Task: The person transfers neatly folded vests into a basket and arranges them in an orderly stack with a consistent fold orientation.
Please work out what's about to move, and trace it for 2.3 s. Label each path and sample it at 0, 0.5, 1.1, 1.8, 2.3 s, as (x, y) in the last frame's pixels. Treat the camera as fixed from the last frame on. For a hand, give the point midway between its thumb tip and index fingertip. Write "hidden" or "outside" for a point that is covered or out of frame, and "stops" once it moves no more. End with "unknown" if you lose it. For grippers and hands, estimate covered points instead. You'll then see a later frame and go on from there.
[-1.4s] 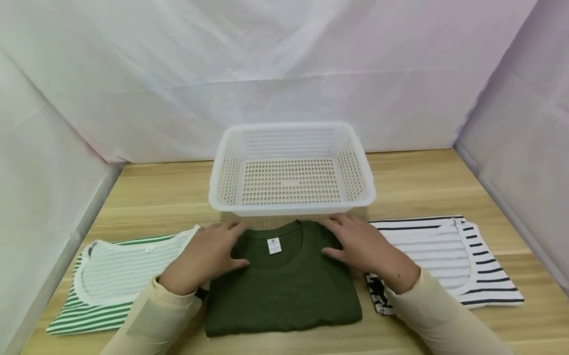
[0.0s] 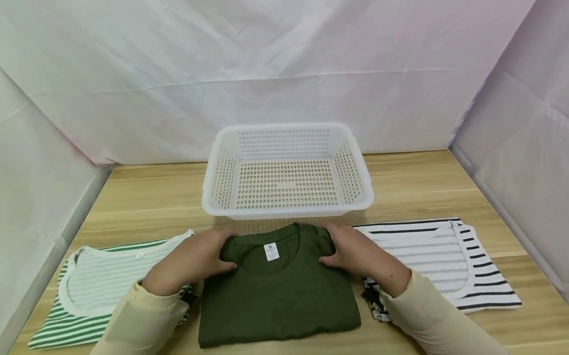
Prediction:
left hand: (237, 256) (238, 259) (239, 262) (242, 277) (245, 264)
right hand: (318, 247) (316, 259) (322, 270) (324, 274) unknown

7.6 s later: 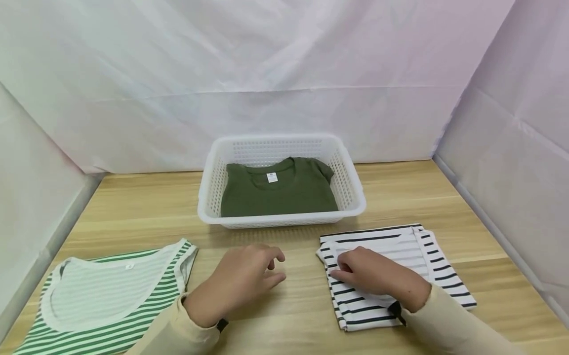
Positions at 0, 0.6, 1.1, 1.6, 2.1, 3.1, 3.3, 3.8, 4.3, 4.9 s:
black and white striped vest: (393, 275) (345, 276) (326, 280) (307, 283) stops
left hand: (283, 270) (272, 266) (266, 260) (262, 258) (260, 260) (261, 260) (261, 260) (260, 259) (257, 262) (265, 261)
right hand: (341, 279) (298, 289) (282, 304) (271, 324) (286, 299) (336, 243) (338, 249) (342, 254) (340, 256) (336, 258)

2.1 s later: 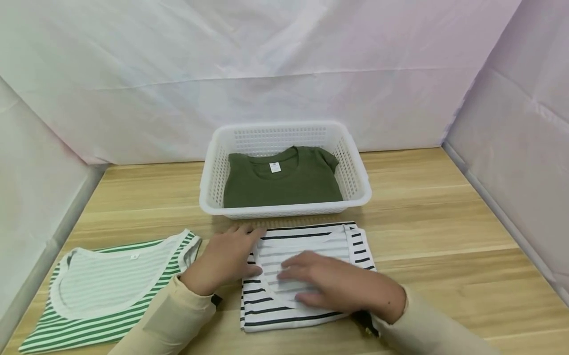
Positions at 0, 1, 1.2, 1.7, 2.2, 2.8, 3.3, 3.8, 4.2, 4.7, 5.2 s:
left hand: (263, 252) (264, 252) (264, 252) (263, 251) (260, 254) (268, 252) (261, 270) (267, 259) (259, 267) (249, 279) (253, 284)
right hand: (289, 291) (340, 235) (342, 240) (345, 246) (344, 248) (339, 250) (339, 254) (334, 248) (335, 258) (336, 264) (341, 272)

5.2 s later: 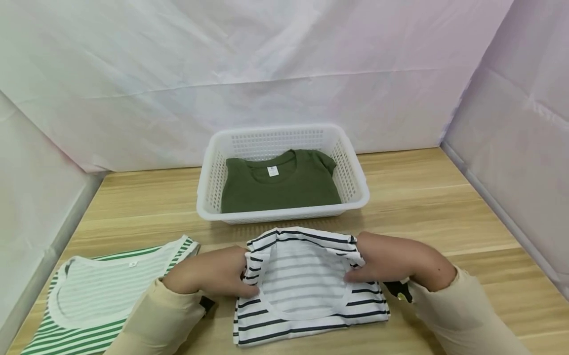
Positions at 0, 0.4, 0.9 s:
left hand: (251, 289) (263, 272) unknown

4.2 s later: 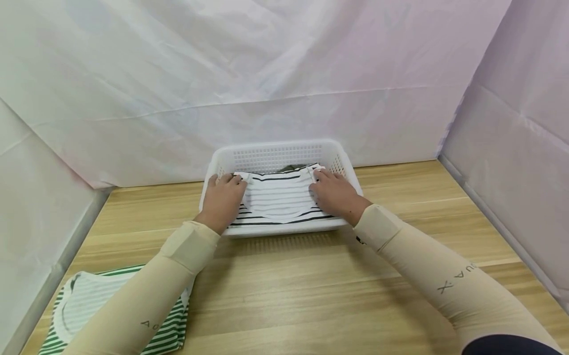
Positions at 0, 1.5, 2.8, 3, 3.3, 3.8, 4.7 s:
green and white striped vest: (116, 307) (116, 307) (186, 315) (195, 315) (196, 314) (194, 312) (210, 315)
left hand: (239, 190) (170, 271) (239, 289) (245, 287) (212, 273) (153, 276) (178, 286)
right hand: (313, 191) (297, 265) (300, 277) (293, 283) (281, 274) (276, 281) (275, 283)

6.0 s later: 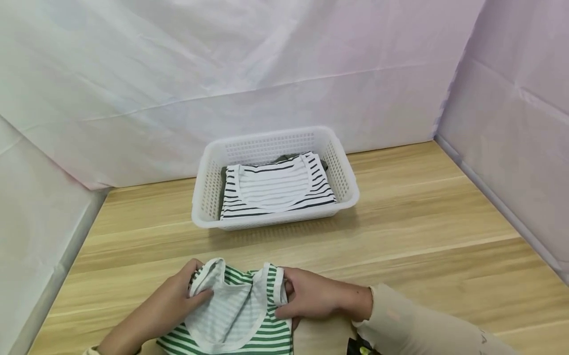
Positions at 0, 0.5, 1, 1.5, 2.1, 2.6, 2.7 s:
green and white striped vest: (235, 315) (246, 292) (255, 295) (257, 293) (262, 303) (258, 285) hidden
left hand: (209, 285) (199, 266) (211, 287) (218, 297) (224, 312) (208, 283) unknown
right hand: (271, 304) (289, 265) (292, 260) (291, 257) (290, 278) (296, 256) unknown

